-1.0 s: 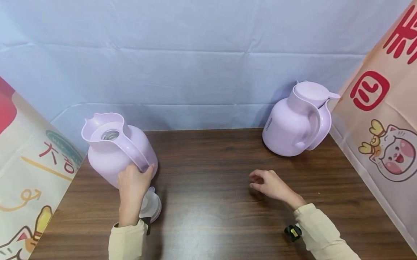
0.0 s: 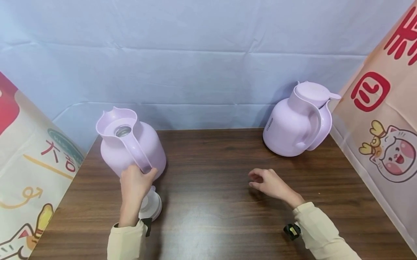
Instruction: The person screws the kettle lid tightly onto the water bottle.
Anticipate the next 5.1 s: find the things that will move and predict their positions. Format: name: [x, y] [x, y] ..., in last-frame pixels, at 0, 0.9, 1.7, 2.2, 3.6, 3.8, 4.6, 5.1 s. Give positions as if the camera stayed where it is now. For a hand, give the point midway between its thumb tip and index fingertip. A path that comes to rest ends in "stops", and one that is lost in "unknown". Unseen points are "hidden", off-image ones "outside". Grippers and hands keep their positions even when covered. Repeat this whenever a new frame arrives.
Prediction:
lilac thermos kettle: [132, 147] [154, 144] [179, 143] [200, 143] [232, 144] [234, 144] stops
left hand: [155, 173] [174, 175] [198, 176] [215, 179] [247, 181] [249, 180] [249, 177] [249, 176]
right hand: [253, 180] [253, 180] [252, 179] [246, 169] [261, 151] [262, 150] [264, 150] [266, 151]

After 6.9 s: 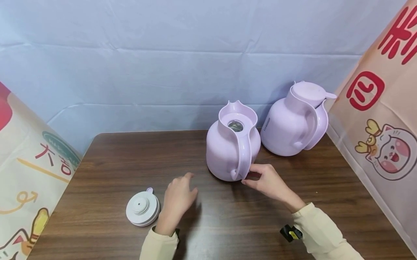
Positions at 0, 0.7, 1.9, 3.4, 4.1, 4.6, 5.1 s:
lilac and white kettle lid: [143, 209] [146, 207] [147, 207] [162, 186] [174, 171] [176, 165] [176, 159]
left hand: [199, 181] [163, 192] [157, 203] [167, 185] [183, 172] [186, 166] [184, 161]

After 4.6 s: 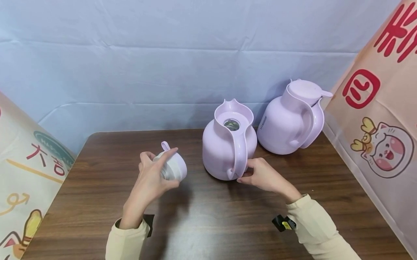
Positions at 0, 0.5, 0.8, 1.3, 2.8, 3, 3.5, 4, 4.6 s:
lilac and white kettle lid: [171, 165] [171, 160] [170, 157] [168, 153] [203, 110] [209, 105] [231, 97] [238, 105] [238, 110]
left hand: [182, 166] [179, 161] [178, 157] [174, 152] [208, 109] [216, 105] [236, 96] [244, 103] [243, 108]

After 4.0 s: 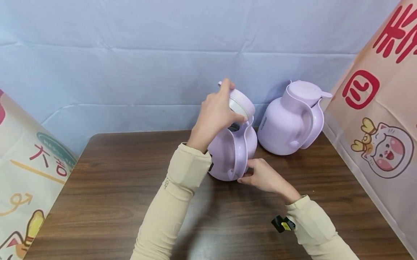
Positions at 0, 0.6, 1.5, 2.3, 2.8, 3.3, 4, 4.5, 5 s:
lilac and white kettle lid: [238, 106] [238, 111] [238, 111] [238, 114] stops
left hand: [244, 103] [243, 109] [243, 109] [250, 104] [245, 112] [241, 114] [245, 113] stops

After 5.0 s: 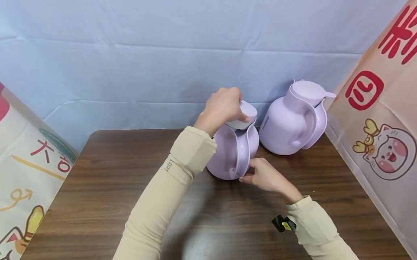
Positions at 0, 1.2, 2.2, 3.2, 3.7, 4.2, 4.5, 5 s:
left hand: [248, 112] [247, 114] [247, 116] [245, 119] [245, 116] [245, 113] [240, 106] [223, 105]

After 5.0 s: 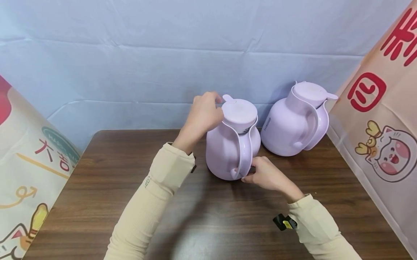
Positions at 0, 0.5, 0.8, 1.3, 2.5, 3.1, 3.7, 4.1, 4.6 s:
left hand: [225, 106] [227, 110] [230, 109] [226, 105] [227, 105] [230, 105] [234, 101] [229, 101] [228, 102]

